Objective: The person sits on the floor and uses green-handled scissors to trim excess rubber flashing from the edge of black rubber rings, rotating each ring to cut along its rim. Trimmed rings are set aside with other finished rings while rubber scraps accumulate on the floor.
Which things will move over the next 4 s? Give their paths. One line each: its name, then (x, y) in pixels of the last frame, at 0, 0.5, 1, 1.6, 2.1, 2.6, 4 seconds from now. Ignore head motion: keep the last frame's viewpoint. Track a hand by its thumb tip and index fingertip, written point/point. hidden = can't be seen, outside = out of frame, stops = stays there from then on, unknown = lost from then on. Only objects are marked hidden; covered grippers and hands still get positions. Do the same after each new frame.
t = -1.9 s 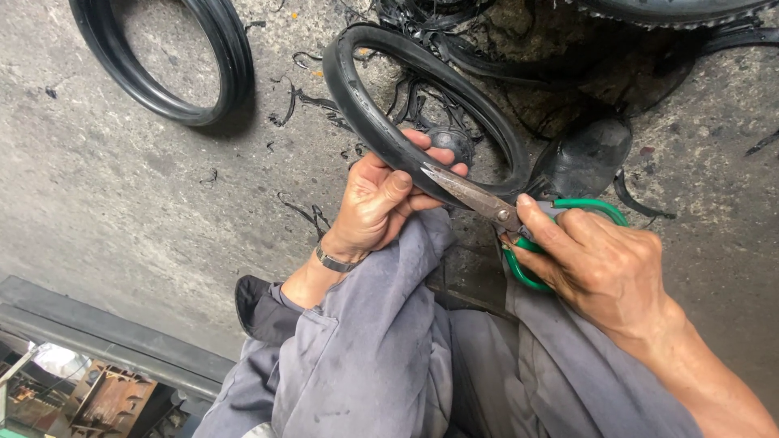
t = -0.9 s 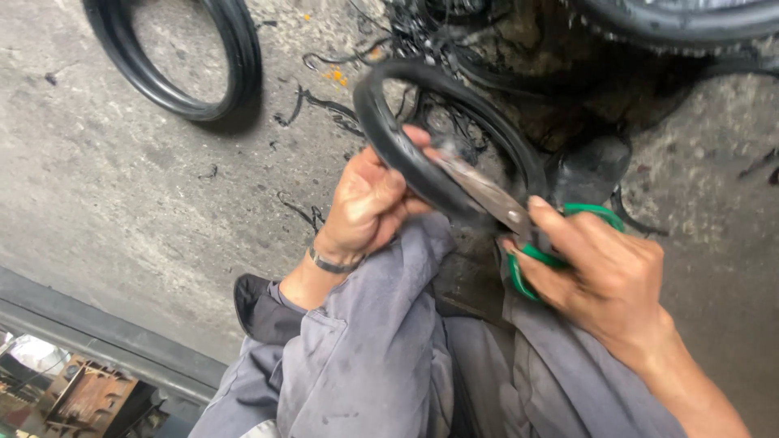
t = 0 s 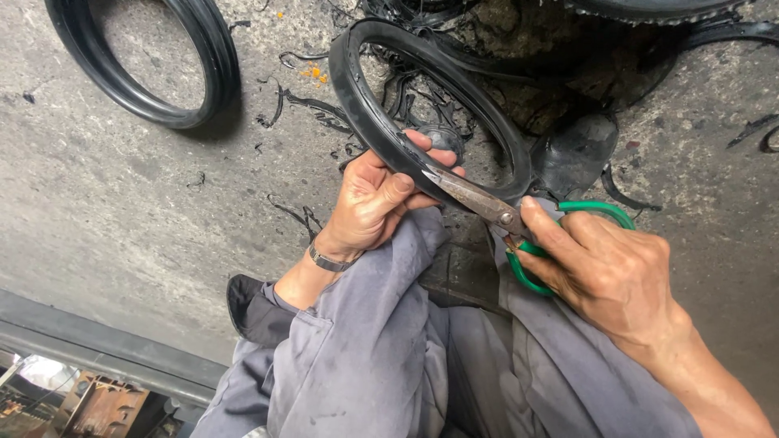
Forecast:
green-handled scissors: (523, 226) (519, 223) (507, 211) (533, 227) (528, 226) (540, 229) (539, 227)
left hand: (407, 176)/(424, 138) (423, 180)/(437, 142) (439, 191)/(455, 158) (418, 181)/(434, 145) (412, 182)/(429, 146) (401, 173)/(424, 139) (389, 171)/(412, 139)
right hand: (522, 257)/(526, 203) (517, 256)/(521, 200) (502, 244)/(511, 190) (526, 255)/(539, 200) (524, 254)/(533, 204) (529, 254)/(546, 199) (540, 248)/(550, 204)

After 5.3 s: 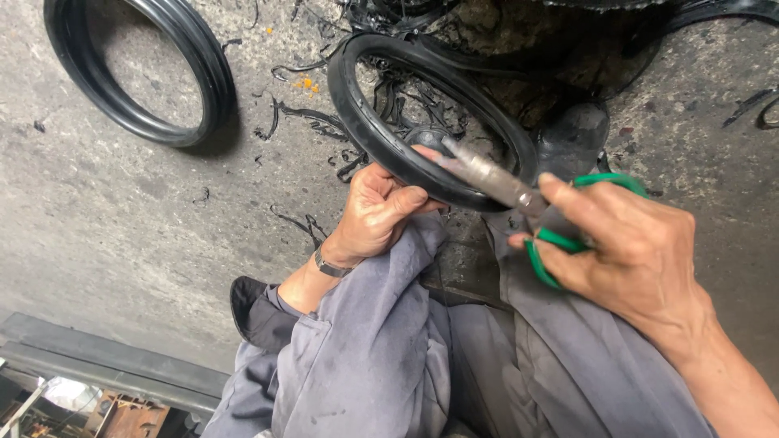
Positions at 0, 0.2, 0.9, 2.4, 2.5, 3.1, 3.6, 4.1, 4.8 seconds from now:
green-handled scissors: (539, 211) (533, 220) (528, 233) (533, 222) (532, 222) (528, 221) (530, 221) (532, 202) (537, 222)
left hand: (419, 192)/(433, 162) (420, 192)/(435, 154) (362, 159)/(392, 122) (384, 161)/(396, 128) (383, 160)/(395, 127) (388, 164)/(401, 131) (404, 173)/(413, 135) (411, 173)/(423, 137) (414, 172)/(425, 139)
right hand: (524, 235)/(549, 174) (524, 252)/(536, 192) (532, 267)/(535, 210) (531, 250)/(539, 198) (530, 251)/(536, 198) (532, 253)/(533, 196) (533, 253)/(533, 195) (507, 232)/(530, 181) (535, 253)/(539, 195)

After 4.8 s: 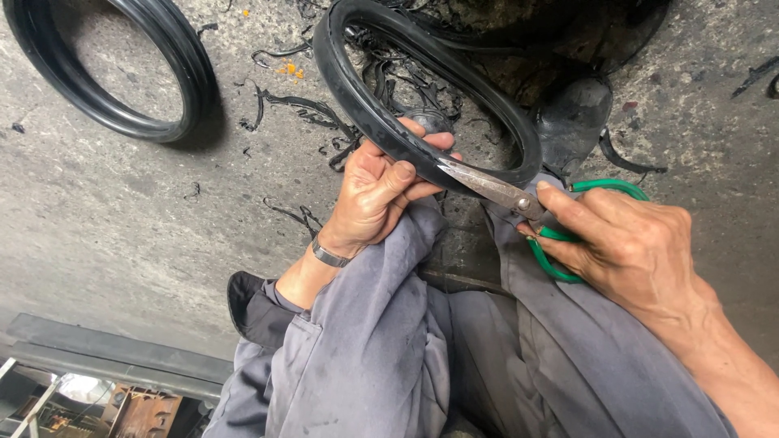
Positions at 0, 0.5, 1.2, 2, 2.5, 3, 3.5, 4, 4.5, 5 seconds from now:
black rubber ring: (427, 95) (428, 93) (435, 100) (442, 100) (445, 100) (449, 104) (456, 104) (418, 94) stops
green-handled scissors: (539, 212) (534, 208) (536, 176) (540, 212) (535, 210) (530, 208) (523, 200) (535, 225) (528, 219) (528, 219)
left hand: (409, 164)/(418, 127) (415, 166)/(425, 128) (437, 180)/(434, 128) (432, 174)/(436, 128) (447, 177)/(449, 134) (456, 182)/(458, 141) (462, 188)/(467, 156) (350, 148)/(371, 109) (361, 148)/(377, 111) (379, 158)/(389, 120)
right hand: (537, 243)/(542, 183) (532, 239)/(536, 184) (509, 205)/(538, 153) (533, 245)/(543, 186) (526, 238)/(538, 183) (520, 234)/(532, 184) (509, 227)/(526, 180) (527, 250)/(536, 198) (532, 250)/(534, 191) (534, 251)/(531, 195)

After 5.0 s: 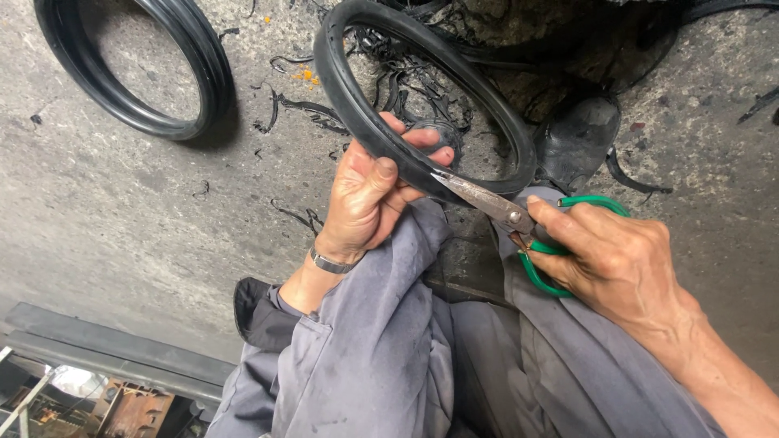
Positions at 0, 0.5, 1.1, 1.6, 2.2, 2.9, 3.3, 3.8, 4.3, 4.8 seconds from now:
black rubber ring: (425, 100) (432, 102) (450, 108) (442, 117) (424, 105) (437, 115) (448, 119) (444, 132) (423, 111) (431, 109)
left hand: (386, 159)/(397, 124) (415, 170)/(423, 135) (461, 190)/(465, 152) (370, 134)/(392, 98) (371, 150)/(394, 119) (422, 175)/(437, 141) (449, 190)/(464, 155) (381, 156)/(403, 118) (370, 158)/(390, 123) (391, 164)/(408, 129)
right hand: (532, 258)/(532, 202) (527, 253)/(530, 201) (519, 241)/(524, 190) (510, 236)/(523, 190) (523, 249)/(530, 200) (517, 250)/(525, 199) (512, 241)/(523, 193) (515, 248)/(525, 203) (530, 258)/(535, 201) (535, 265)/(537, 205)

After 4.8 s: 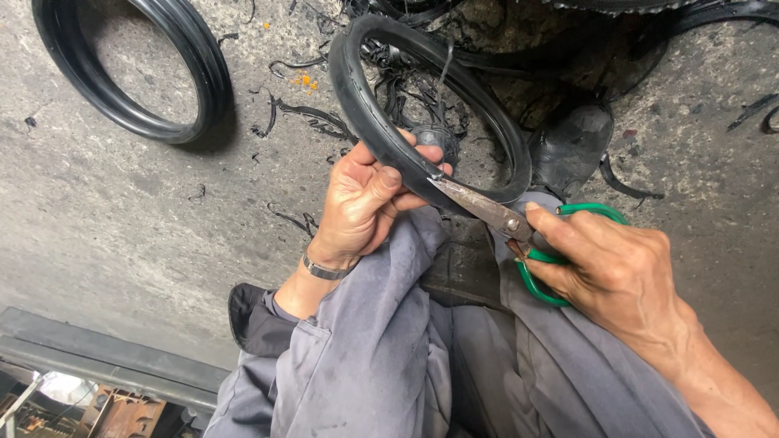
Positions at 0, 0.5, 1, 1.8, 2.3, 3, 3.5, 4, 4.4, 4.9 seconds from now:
black rubber ring: (430, 116) (434, 118) (454, 127) (429, 127) (437, 124) (448, 126) (445, 123) (454, 127) (459, 128) (466, 130)
green-handled scissors: (527, 232) (526, 230) (525, 221) (535, 238) (528, 233) (526, 224) (546, 239) (540, 233) (536, 230) (526, 220)
left hand: (391, 169)/(407, 134) (412, 177)/(423, 141) (457, 199)/(470, 168) (368, 159)/(396, 120) (390, 168)/(409, 133) (426, 182)/(435, 144) (396, 164)/(416, 130) (435, 186)/(443, 145) (453, 191)/(457, 154) (465, 194)/(472, 161)
right hand: (531, 267)/(533, 209) (528, 263)/(532, 205) (521, 256)/(528, 197) (524, 256)/(537, 206) (524, 264)/(532, 205) (525, 259)/(530, 198) (532, 256)/(550, 202) (533, 265)/(546, 206) (534, 268)/(544, 206) (521, 252)/(533, 198)

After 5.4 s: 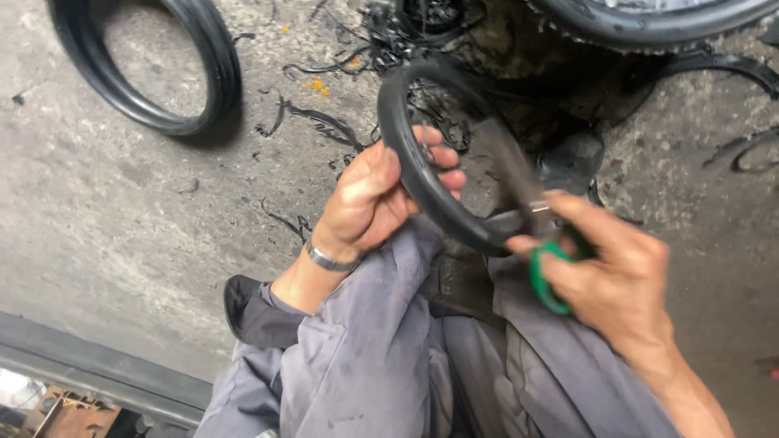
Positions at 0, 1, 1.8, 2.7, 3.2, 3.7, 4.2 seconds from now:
black rubber ring: (463, 156) (435, 121) (448, 124) (461, 142) (446, 124) stops
green-handled scissors: (542, 217) (531, 236) (525, 230) (523, 233) (542, 249) (536, 243) (532, 238)
left hand: (387, 153)/(430, 139) (405, 167)/(424, 136) (441, 186)/(457, 150) (412, 165)/(428, 134) (393, 165)/(416, 136) (409, 174)/(428, 142) (421, 177)/(436, 145)
right hand: (519, 250)/(548, 199) (529, 270)/(536, 213) (521, 264)/(530, 208) (508, 249)/(528, 207) (531, 269)/(547, 222) (533, 273)/(543, 217) (531, 271)/(536, 217)

